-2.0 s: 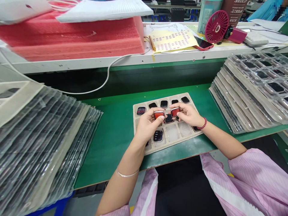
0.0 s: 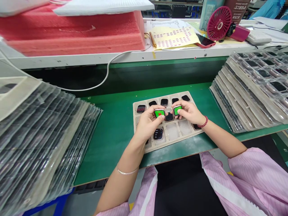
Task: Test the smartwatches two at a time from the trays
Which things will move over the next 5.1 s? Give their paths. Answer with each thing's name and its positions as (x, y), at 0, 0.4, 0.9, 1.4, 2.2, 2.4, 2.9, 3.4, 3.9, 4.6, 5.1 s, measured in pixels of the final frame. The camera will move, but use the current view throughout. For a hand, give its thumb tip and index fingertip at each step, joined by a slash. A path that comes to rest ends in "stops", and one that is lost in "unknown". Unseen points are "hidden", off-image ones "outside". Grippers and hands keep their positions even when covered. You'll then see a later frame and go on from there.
pink square smartwatch: (160, 113) (159, 112) (160, 112) (159, 112) (157, 108) (147, 103) (161, 109) (163, 112) stops
pink square smartwatch: (177, 110) (177, 108) (176, 109) (176, 110) (180, 103) (183, 97) (178, 105) (178, 109) (178, 110) stops
left hand: (167, 115)/(164, 109) (166, 116)/(164, 106) (165, 116)/(164, 106) (165, 115)/(164, 106) (161, 113)/(160, 101) (141, 97)/(157, 103) (166, 116)/(162, 103) (166, 116)/(166, 105) (167, 115)/(166, 106) (167, 116)/(166, 107) (168, 115)/(165, 109)
right hand: (176, 113)/(172, 108) (177, 116)/(171, 105) (178, 116)/(170, 106) (177, 114)/(169, 107) (179, 110)/(174, 97) (185, 94)/(174, 101) (177, 112)/(174, 100) (175, 115)/(172, 106) (175, 116)/(171, 106) (175, 115)/(171, 108) (176, 115)/(171, 109)

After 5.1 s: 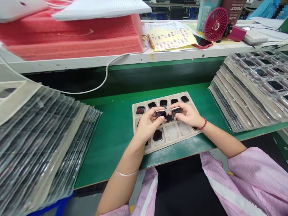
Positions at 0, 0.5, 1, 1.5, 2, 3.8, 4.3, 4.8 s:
pink square smartwatch: (161, 115) (162, 115) (162, 114) outside (156, 110) hidden (169, 111) (167, 113)
pink square smartwatch: (176, 112) (177, 112) (176, 112) (179, 108) (185, 148) hidden (183, 103) (180, 110)
right hand: (175, 116)/(170, 110) (175, 116)/(170, 110) (175, 118)/(170, 110) (176, 110)/(172, 104) (199, 148)/(177, 134) unknown

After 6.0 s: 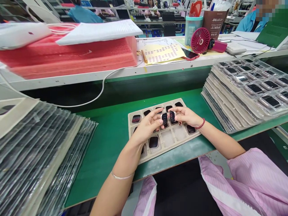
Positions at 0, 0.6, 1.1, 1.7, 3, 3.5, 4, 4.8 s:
pink square smartwatch: (165, 119) (165, 120) (165, 120) (159, 118) hidden hidden hidden hidden
beige tray of smartwatches: (164, 130) (164, 130) (164, 130) (164, 130) (151, 134) hidden hidden hidden
pink square smartwatch: hidden hidden hidden hidden hidden hidden (208, 115) (169, 119)
left hand: (166, 119)/(164, 109) (166, 119)/(164, 111) (166, 119)/(165, 112) (164, 120)/(163, 114) (83, 175)/(101, 155) unknown

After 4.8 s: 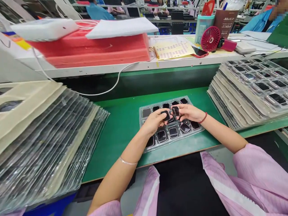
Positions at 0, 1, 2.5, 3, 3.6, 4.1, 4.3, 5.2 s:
pink square smartwatch: (166, 115) (165, 118) (167, 120) (167, 121) (168, 120) (167, 119) stops
pink square smartwatch: (176, 112) (177, 116) (180, 117) (180, 117) (181, 116) (181, 116) (179, 117) (180, 114)
left hand: (167, 114)/(169, 110) (167, 122)/(168, 113) (171, 120)/(171, 117) (171, 120)/(171, 117) (171, 120)/(172, 116) (168, 122)/(170, 114) (170, 121)/(170, 116) (171, 120)/(170, 114)
right hand: (178, 112)/(172, 108) (178, 119)/(171, 114) (178, 118)/(175, 116) (178, 119)/(175, 117) (177, 116)/(175, 115) (179, 120)/(175, 115) (179, 121)/(173, 115) (179, 117)/(175, 112)

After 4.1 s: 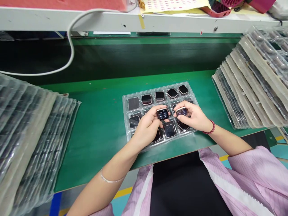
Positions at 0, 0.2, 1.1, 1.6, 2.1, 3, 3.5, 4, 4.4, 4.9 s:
right hand: (178, 117)/(174, 110) (179, 118)/(171, 111) (179, 114)/(173, 106) (177, 113)/(173, 112) (177, 114)/(173, 113) (179, 117)/(169, 108) (179, 118)/(169, 109) (179, 118)/(169, 108) (178, 118)/(169, 109) (180, 119)/(171, 105)

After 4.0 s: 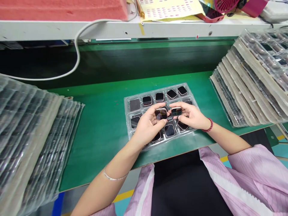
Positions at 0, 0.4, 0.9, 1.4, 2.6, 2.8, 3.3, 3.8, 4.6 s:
pink square smartwatch: (176, 112) (176, 112) (177, 111) (178, 112) (183, 112) (183, 112) (180, 111) (181, 114) (179, 111)
left hand: (168, 120)/(166, 105) (168, 119)/(166, 108) (165, 123)/(166, 105) (169, 118)/(167, 106) (164, 111)/(167, 111) (164, 112)/(167, 108) (168, 118)/(168, 107) (169, 117)/(167, 115) (167, 122)/(166, 108)
right hand: (178, 118)/(168, 108) (177, 118)/(168, 109) (180, 119)/(170, 106) (178, 117)/(170, 108) (176, 115)/(175, 114) (177, 116)/(176, 113) (179, 117)/(173, 109) (178, 115)/(174, 113) (179, 116)/(171, 108)

